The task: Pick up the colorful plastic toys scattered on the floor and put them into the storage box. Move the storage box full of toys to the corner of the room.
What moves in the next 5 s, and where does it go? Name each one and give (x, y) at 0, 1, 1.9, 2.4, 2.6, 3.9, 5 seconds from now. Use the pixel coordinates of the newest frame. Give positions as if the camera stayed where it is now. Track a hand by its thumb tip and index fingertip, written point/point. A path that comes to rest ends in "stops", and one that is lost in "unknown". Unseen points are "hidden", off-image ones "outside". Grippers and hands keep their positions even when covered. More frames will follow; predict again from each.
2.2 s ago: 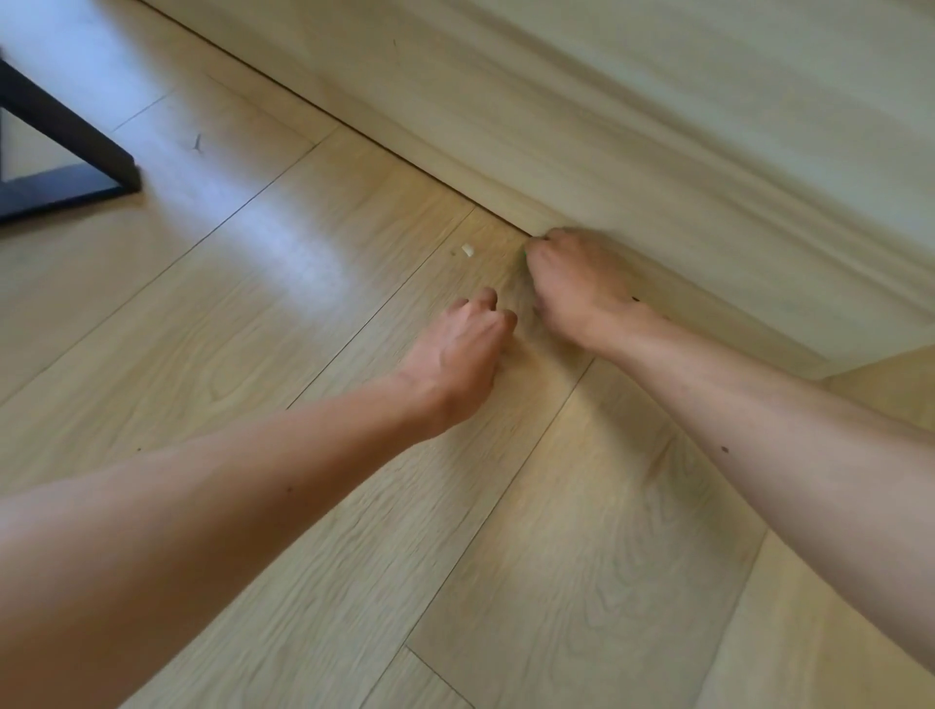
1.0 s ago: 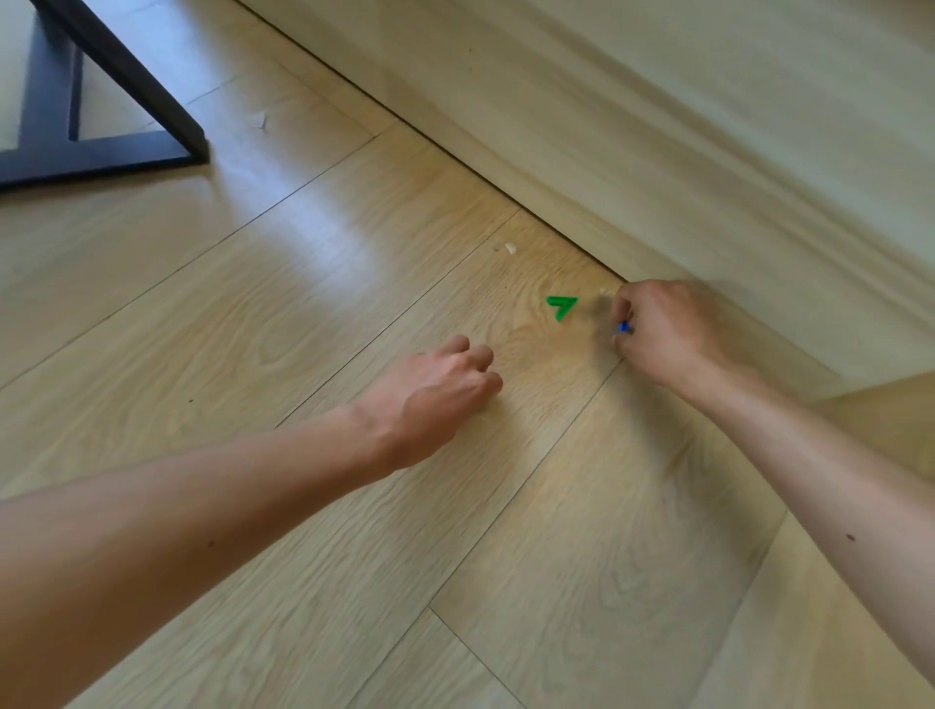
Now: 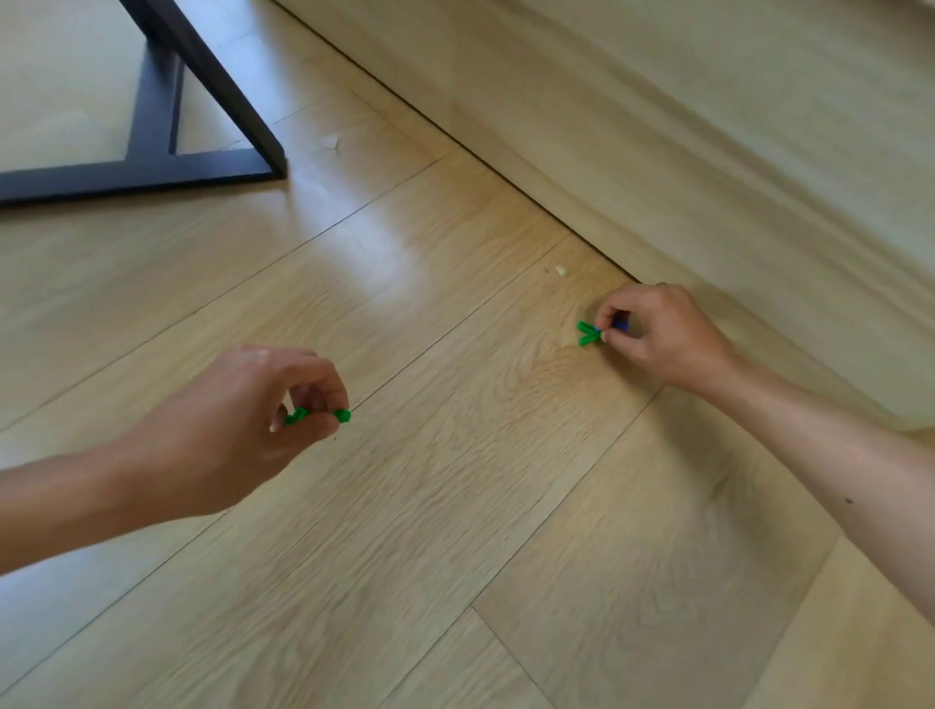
green plastic toy piece: (318, 417) outside hidden hidden hidden hidden hidden
green V-shaped plastic toy: (590, 333) (149, 426) hidden hidden hidden hidden hidden
blue plastic toy piece: (621, 323) (152, 406) hidden hidden hidden hidden hidden
left hand: (333, 423)/(341, 426) outside outside outside outside unknown
right hand: (606, 336)/(601, 335) (164, 445)/(129, 442) outside outside outside unknown

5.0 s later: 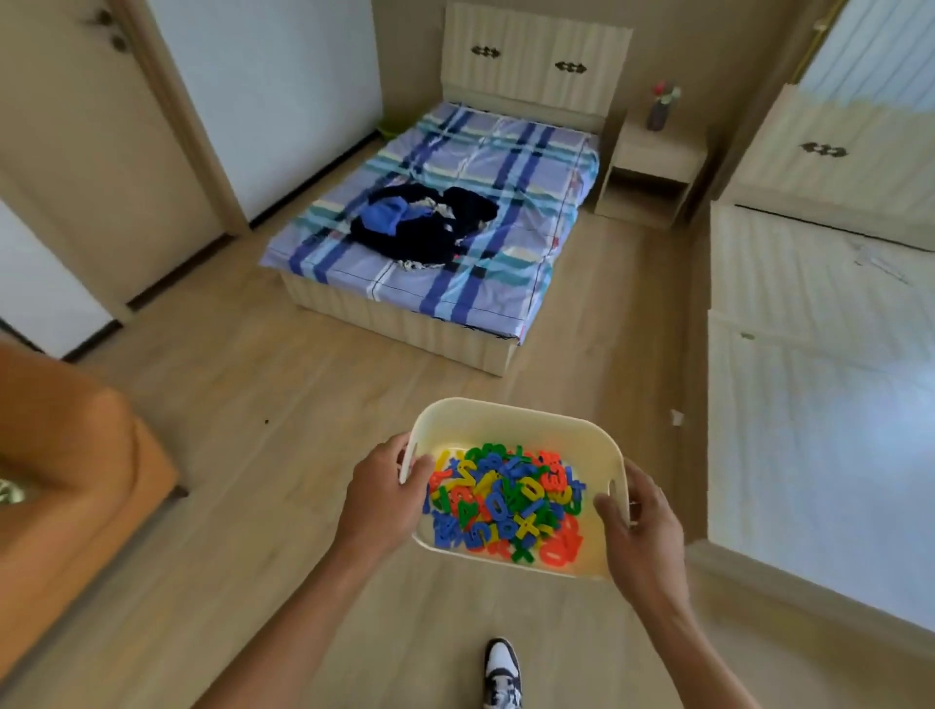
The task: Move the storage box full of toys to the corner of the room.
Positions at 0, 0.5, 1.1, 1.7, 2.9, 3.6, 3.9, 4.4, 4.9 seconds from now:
cream storage box of toys: (513, 488) (306, 355) (218, 238) (174, 147) (198, 81) (242, 105) (257, 143) (272, 196) (272, 210)
left hand: (425, 453)/(430, 449) (209, 349)/(217, 348) (140, 221)/(149, 220) (110, 120)/(112, 126) (161, 58)/(163, 62) (220, 97)/(219, 101) (239, 140)/(238, 145) (258, 197)/(258, 198) (259, 210)/(260, 214)
right hand: (601, 497)/(612, 459) (367, 328)/(368, 302) (262, 212)/(261, 196) (207, 126)/(208, 119) (223, 71)/(234, 70) (258, 92)/(268, 92) (271, 127)/(279, 128) (280, 183)/(284, 183) (278, 196)/(281, 197)

